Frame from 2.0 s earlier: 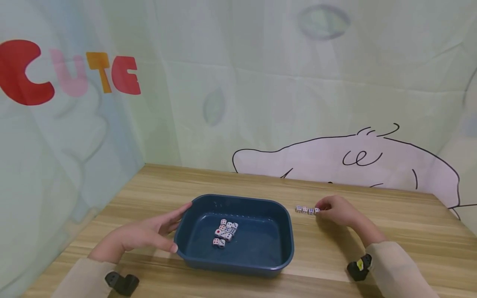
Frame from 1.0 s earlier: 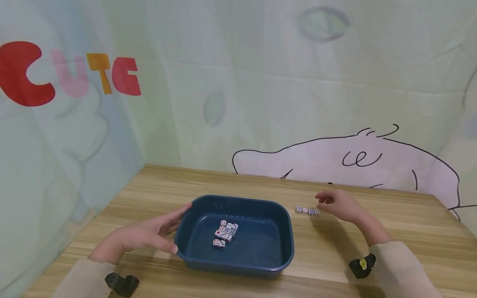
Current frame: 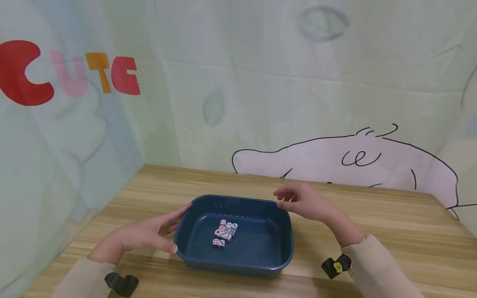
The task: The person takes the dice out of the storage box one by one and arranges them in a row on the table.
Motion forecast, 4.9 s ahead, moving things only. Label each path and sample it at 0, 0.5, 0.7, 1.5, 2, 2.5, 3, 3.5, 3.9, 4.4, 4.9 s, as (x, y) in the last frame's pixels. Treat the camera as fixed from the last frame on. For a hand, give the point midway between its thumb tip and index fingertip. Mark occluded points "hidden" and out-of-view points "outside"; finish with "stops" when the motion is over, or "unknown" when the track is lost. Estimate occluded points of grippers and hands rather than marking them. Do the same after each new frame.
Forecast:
small white die: (234, 226) (234, 226) (234, 226) (234, 226) (234, 226) (234, 226) (235, 226) (235, 227) (236, 227) (238, 223) (250, 213)
right hand: (266, 200) (247, 209) (242, 212) (232, 220) (229, 224) (228, 226) (227, 226) (227, 228) (227, 229) (230, 223) (241, 212)

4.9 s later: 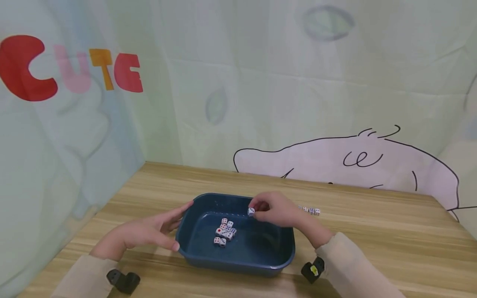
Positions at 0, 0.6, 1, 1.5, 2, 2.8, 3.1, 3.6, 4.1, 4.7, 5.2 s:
small white die: (251, 212) (276, 204) (295, 203) (317, 204) (325, 208) (323, 212) stops
right hand: (243, 211) (266, 205) (285, 204) (306, 206) (314, 209) (313, 213) (312, 214) (313, 213) (315, 209) (306, 197) (286, 197)

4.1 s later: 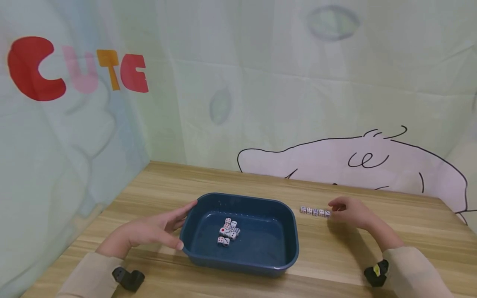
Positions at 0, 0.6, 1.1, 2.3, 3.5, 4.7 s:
right hand: (320, 209) (310, 197) (290, 198) (243, 217) (230, 228) (228, 230)

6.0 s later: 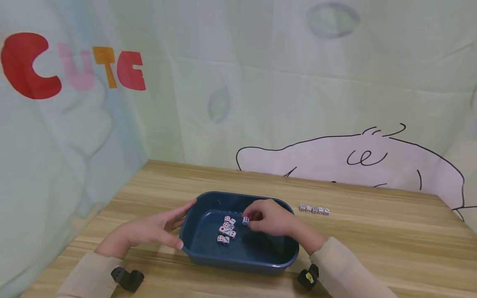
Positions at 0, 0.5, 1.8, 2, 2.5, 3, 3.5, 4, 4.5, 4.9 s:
small white die: (246, 220) (267, 209) (329, 200) (333, 203) (333, 209) (334, 212) stops
right hand: (237, 220) (258, 209) (317, 201) (320, 204) (322, 208) (323, 212) (322, 213) (322, 213) (324, 202) (314, 194)

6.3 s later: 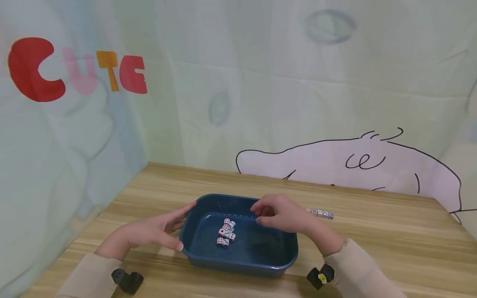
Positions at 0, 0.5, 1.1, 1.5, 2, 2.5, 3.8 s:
small white die: (232, 237) (232, 237) (232, 237) (232, 237) (232, 236) (232, 235) (237, 227)
right hand: (245, 215) (236, 223) (227, 231) unknown

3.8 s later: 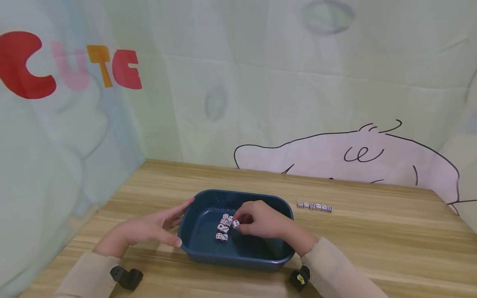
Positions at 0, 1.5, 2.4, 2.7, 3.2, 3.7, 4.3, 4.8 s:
small white die: (236, 223) (332, 197) (339, 205) (339, 208) (337, 209) stops
right hand: (228, 224) (319, 199) (326, 206) (327, 208) (325, 209) (325, 211) (324, 211) (327, 205)

